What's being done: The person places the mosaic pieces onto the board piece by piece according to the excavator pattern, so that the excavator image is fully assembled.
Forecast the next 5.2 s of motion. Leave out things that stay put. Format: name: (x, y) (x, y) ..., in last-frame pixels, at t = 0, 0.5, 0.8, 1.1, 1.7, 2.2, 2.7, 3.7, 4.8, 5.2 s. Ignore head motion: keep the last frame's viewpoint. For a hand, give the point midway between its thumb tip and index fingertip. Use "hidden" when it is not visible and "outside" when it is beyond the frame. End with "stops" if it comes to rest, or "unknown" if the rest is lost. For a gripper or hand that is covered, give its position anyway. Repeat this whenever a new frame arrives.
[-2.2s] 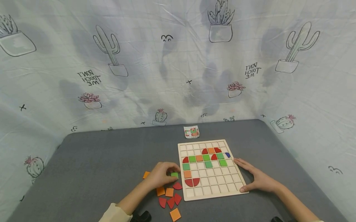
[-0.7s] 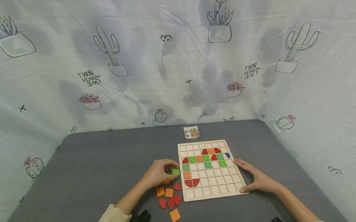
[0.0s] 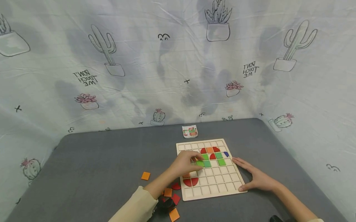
green square tile: (200, 164) (212, 163) stops
orange square tile: (165, 180) (165, 180) (165, 180) (165, 180) (165, 180) (165, 180) (166, 182) (166, 181) (207, 172) (214, 171)
left hand: (202, 166) (215, 165) (217, 165) (217, 166) (204, 168) (179, 169) (169, 182) (167, 183) (210, 174) (217, 173)

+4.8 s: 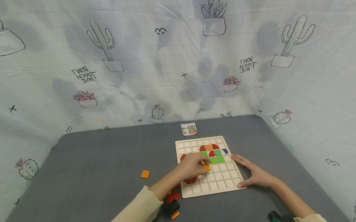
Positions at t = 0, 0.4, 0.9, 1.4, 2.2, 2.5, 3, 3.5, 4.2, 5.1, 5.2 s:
orange square tile: (206, 168) (213, 167) (216, 167) stops
red quarter-circle tile: (176, 183) (176, 183) (176, 183) (176, 183) (176, 183) (176, 183) (175, 182) (175, 183) (195, 174) (211, 176) (211, 176)
left hand: (208, 169) (216, 168) (219, 169) (208, 169) (177, 179) (178, 185) (177, 185) (177, 184) (198, 176) (212, 177) (212, 177)

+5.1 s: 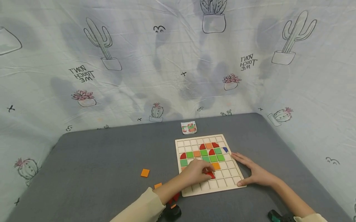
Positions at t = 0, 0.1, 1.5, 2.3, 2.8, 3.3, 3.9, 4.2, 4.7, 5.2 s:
red quarter-circle tile: (176, 197) (176, 197) (175, 195) (168, 165) (168, 165) (179, 162) (206, 166) (207, 166) (209, 167) (209, 169)
left hand: (212, 176) (212, 176) (179, 197) (171, 168) (171, 166) (182, 163) (210, 167) stops

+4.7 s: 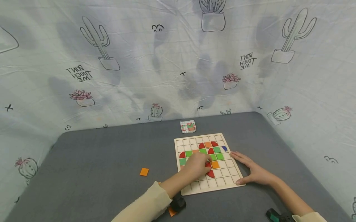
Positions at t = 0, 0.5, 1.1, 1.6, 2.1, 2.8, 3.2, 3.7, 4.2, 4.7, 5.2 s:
orange square tile: (158, 188) (158, 188) (158, 188) (158, 187) (158, 188) (156, 181) (156, 182) (156, 182) (167, 179) (196, 173) (217, 172)
left hand: (210, 166) (208, 168) (177, 175) (162, 190) (160, 191) (157, 184) (156, 185) (158, 185) (169, 181) (198, 177) (220, 175)

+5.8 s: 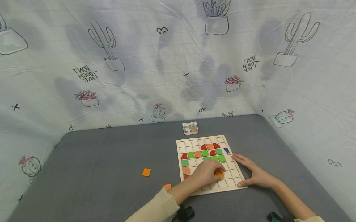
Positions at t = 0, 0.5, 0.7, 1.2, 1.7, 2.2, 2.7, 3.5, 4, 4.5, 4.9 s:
orange square tile: (146, 172) (146, 172) (146, 172) (146, 172) (146, 172) (146, 172) (146, 174) (147, 175) (155, 172) (182, 167) (207, 168)
left hand: (223, 177) (222, 177) (224, 177) (215, 179) (188, 176) (159, 174) (149, 176) (149, 177) (157, 173) (184, 169) (211, 170)

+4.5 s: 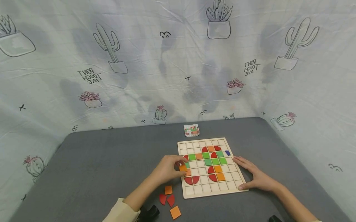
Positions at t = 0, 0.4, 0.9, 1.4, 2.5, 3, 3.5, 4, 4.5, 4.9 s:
orange square tile: (183, 168) (209, 170) (223, 167) stops
orange square tile: (169, 190) (169, 190) (169, 190) (169, 190) (169, 190) (169, 190) (168, 189) (165, 180) stops
left hand: (186, 170) (212, 172) (227, 169) (228, 169) (214, 174) (181, 178) (173, 191) (168, 182) stops

